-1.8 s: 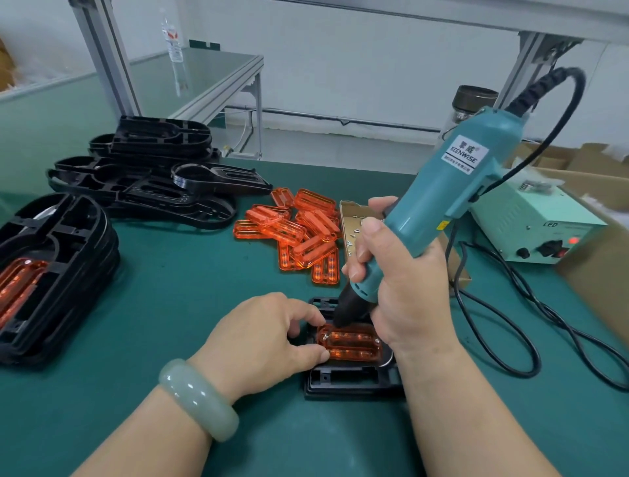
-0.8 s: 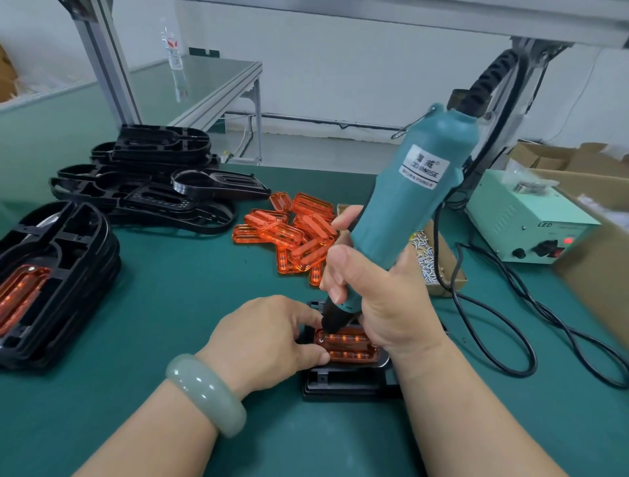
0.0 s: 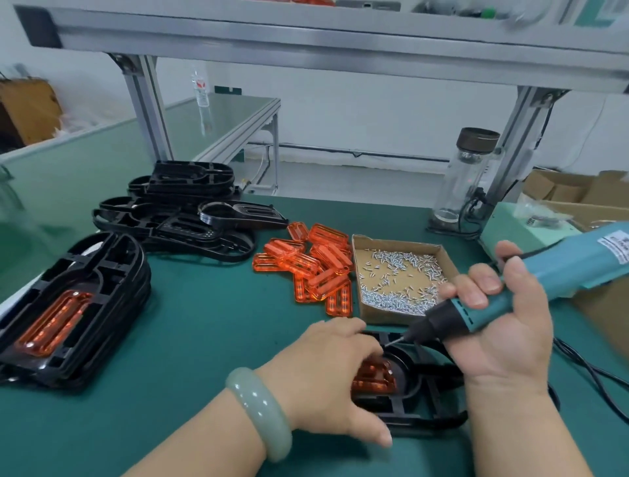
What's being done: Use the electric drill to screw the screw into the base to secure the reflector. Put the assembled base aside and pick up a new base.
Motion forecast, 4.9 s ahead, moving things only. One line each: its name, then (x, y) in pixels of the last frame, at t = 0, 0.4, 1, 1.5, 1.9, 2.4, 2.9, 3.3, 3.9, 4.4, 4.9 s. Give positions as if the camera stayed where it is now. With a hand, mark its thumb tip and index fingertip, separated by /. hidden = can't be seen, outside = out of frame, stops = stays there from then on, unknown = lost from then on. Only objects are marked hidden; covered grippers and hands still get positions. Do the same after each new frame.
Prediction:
teal electric screwdriver: (531, 280) (503, 293) (482, 296) (484, 292) (482, 293) (478, 292) (473, 290) (471, 289) (486, 275) (494, 275) (519, 277)
black base with orange reflector: (391, 382) (323, 329) (67, 284) (83, 282) (81, 291) (87, 264) (87, 274) (66, 282) stops
black plastic base: (243, 214) (243, 214) (243, 214) (243, 214) (243, 214) (243, 214) (243, 214) (243, 214) (248, 213) (270, 185) (276, 327)
left hand: (390, 432)/(381, 345) (339, 381)/(316, 306) (105, 294)/(58, 260) (130, 298)/(68, 261) (125, 301)/(69, 258) (135, 266)/(93, 229) (136, 288)/(70, 240) (208, 250)/(199, 220) (237, 229)/(232, 213) (265, 200)/(281, 207) (274, 339)/(289, 345)
right hand: (501, 258)/(503, 249) (510, 265)/(504, 248) (484, 269)/(475, 249) (489, 268)/(478, 250) (483, 268)/(475, 251) (466, 264)/(469, 255) (466, 265)/(463, 251) (458, 270)/(456, 258) (440, 261)/(425, 241) (472, 265)/(470, 250) (496, 257)/(497, 248)

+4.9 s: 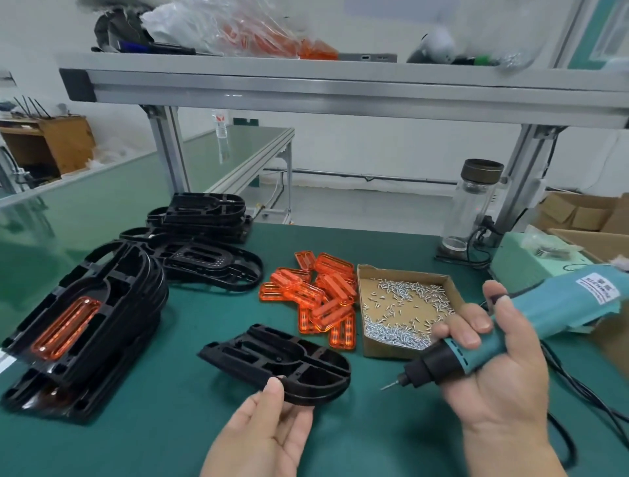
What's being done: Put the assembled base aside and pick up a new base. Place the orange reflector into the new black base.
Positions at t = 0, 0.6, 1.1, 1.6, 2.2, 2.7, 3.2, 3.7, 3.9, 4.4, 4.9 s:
teal electric screwdriver: (521, 320) (522, 324) (521, 322) (512, 322) (507, 321) stops
black plastic base: (278, 362) (315, 406) (337, 412) (326, 416) stops
orange reflector: hidden hidden hidden (339, 291) (331, 291) (320, 305) (324, 330) (309, 344) (304, 356) (294, 406) (294, 413)
left hand: (276, 375)/(290, 381) (342, 457)/outside (355, 464)/(356, 359) (344, 310)/(327, 310) (319, 296)/(326, 298) (309, 302)/(326, 311) (318, 331)/(323, 293) (309, 324)/(308, 324) (300, 341)/(313, 325) (300, 384)/(299, 385) (297, 395)/(294, 402)
right hand: (497, 298)/(497, 289) (495, 300)/(495, 292) (498, 301)/(495, 289) (482, 302)/(478, 289) (477, 301)/(472, 289) (473, 301)/(468, 290) (469, 301)/(465, 291) stops

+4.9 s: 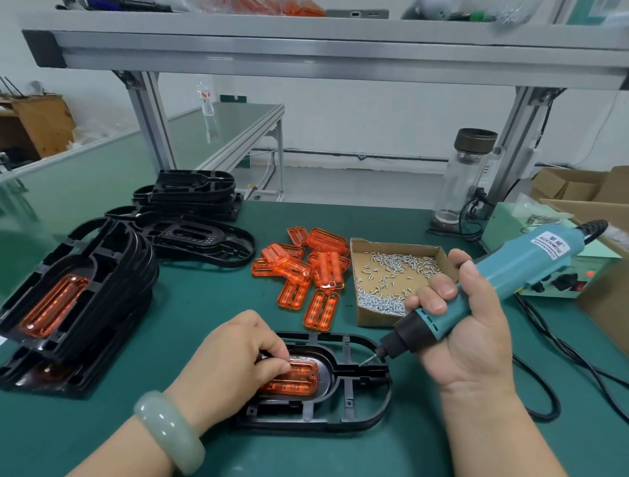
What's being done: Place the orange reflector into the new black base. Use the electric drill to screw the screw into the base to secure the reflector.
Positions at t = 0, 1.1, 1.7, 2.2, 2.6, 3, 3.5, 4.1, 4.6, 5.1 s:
orange reflector: (289, 378) (323, 369) stops
small silver screw: hidden hidden hidden hidden hidden (364, 248) (325, 319) (348, 323) (347, 327) (345, 331)
left hand: (292, 363)/(289, 369) (374, 274)/(376, 281) (373, 284)/(375, 284) (377, 290)/(376, 289) (386, 269)/(392, 273) (358, 253)/(363, 250) (318, 318)/(329, 320) (343, 319)/(354, 335) (341, 318)/(350, 339) (342, 320)/(343, 321)

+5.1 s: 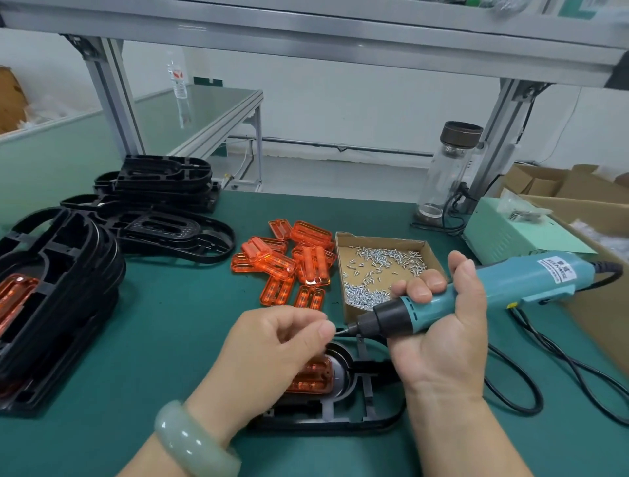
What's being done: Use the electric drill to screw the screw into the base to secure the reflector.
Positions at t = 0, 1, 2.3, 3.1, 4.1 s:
teal electric screwdriver: (485, 290) (459, 263) (414, 245) (499, 265) (498, 267)
orange reflector: (309, 376) (325, 383) stops
small silver screw: (335, 333) (339, 377) (338, 381) hidden hidden
left hand: (333, 322)/(335, 323) (329, 369)/(336, 365) (332, 367)/(336, 362) (332, 357)/(323, 364) (372, 280)/(370, 287)
right hand: (460, 259)/(452, 255) (404, 260)/(404, 253) (349, 275)/(353, 253) (440, 260)/(437, 245) (451, 258)/(441, 246)

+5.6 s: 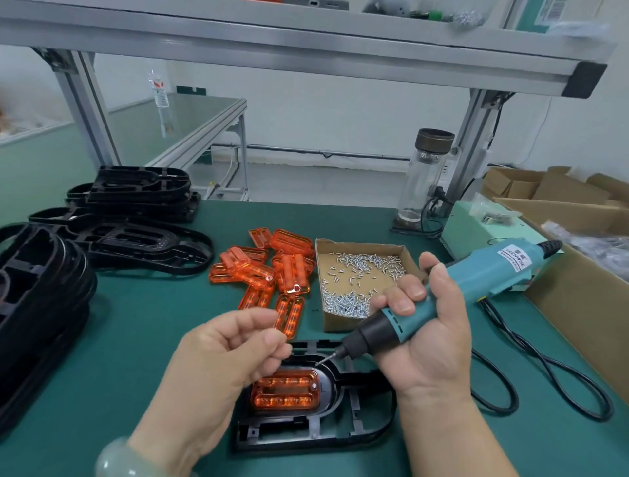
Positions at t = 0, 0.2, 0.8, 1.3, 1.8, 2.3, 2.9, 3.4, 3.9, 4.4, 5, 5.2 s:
teal electric screwdriver: (454, 291) (458, 296) (458, 297) (459, 294) (458, 296) (418, 266) (388, 254) (356, 255) (355, 255) (358, 259) stops
orange reflector: (285, 389) (285, 389) (285, 389) (285, 389) (291, 389) (312, 391) stops
small silver screw: (282, 334) (297, 342) (319, 342) (315, 346) (313, 352) (300, 378) (291, 382) (285, 389) stops
left hand: (277, 340)/(280, 315) (291, 337)/(301, 342) (312, 347)/(319, 363) (314, 342)/(317, 349) (273, 400)/(272, 382) (294, 403)/(295, 366) (295, 400)/(294, 365) (294, 400)/(295, 367) (303, 400)/(300, 367) (305, 402)/(298, 372) (305, 402)/(299, 377) (305, 401)/(299, 378)
right hand: (431, 268)/(425, 257) (439, 268)/(431, 261) (440, 265)/(431, 262) (437, 268)/(429, 261) (432, 265)/(427, 261) (363, 267)/(364, 256) (329, 269)/(333, 255) (293, 282)/(296, 261) (291, 284)/(296, 262) (286, 295)/(300, 271) (291, 293)/(293, 266) (293, 293)/(294, 268)

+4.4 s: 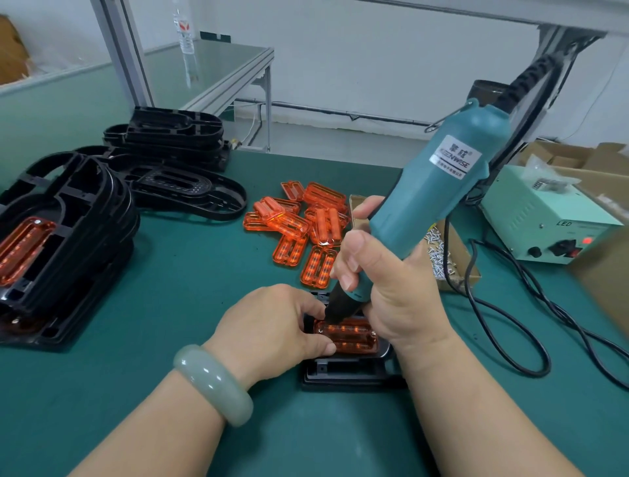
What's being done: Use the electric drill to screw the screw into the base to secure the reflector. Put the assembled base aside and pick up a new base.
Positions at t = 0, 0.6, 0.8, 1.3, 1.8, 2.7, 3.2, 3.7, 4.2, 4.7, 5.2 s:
teal electric screwdriver: (418, 202) (418, 202) (424, 201) (492, 205) (503, 253) (481, 251) (485, 242) (487, 239) (493, 238) (518, 242) (518, 235)
black plastic base: (359, 344) (359, 344) (359, 344) (369, 343) (385, 341) (110, 272) (172, 259) stops
orange reflector: (346, 336) (347, 336) (346, 336) (349, 335) (361, 343) (119, 315) hidden hidden hidden hidden (138, 302)
black plastic base: (183, 189) (183, 189) (183, 189) (183, 189) (183, 189) (183, 189) (183, 189) (187, 181) (233, 122) (290, 301) (322, 345)
left hand: (339, 343)/(332, 317) (340, 343)/(333, 321) (340, 343)/(334, 322) (337, 335)/(336, 304) (379, 374)/(388, 293) (196, 284)/(214, 235) (232, 202)/(233, 190) (214, 191)/(220, 189) (213, 70)/(212, 78) (346, 242)/(359, 255) (369, 287)/(379, 294)
right hand: (337, 234)/(353, 211) (344, 232)/(347, 205) (348, 230)/(350, 205) (423, 218)/(422, 198) (504, 215)/(498, 203) (445, 225)/(425, 198) (467, 221)/(461, 208) (459, 226)/(448, 207) (463, 221)/(452, 205) (487, 219)/(482, 206) (494, 216)/(483, 200)

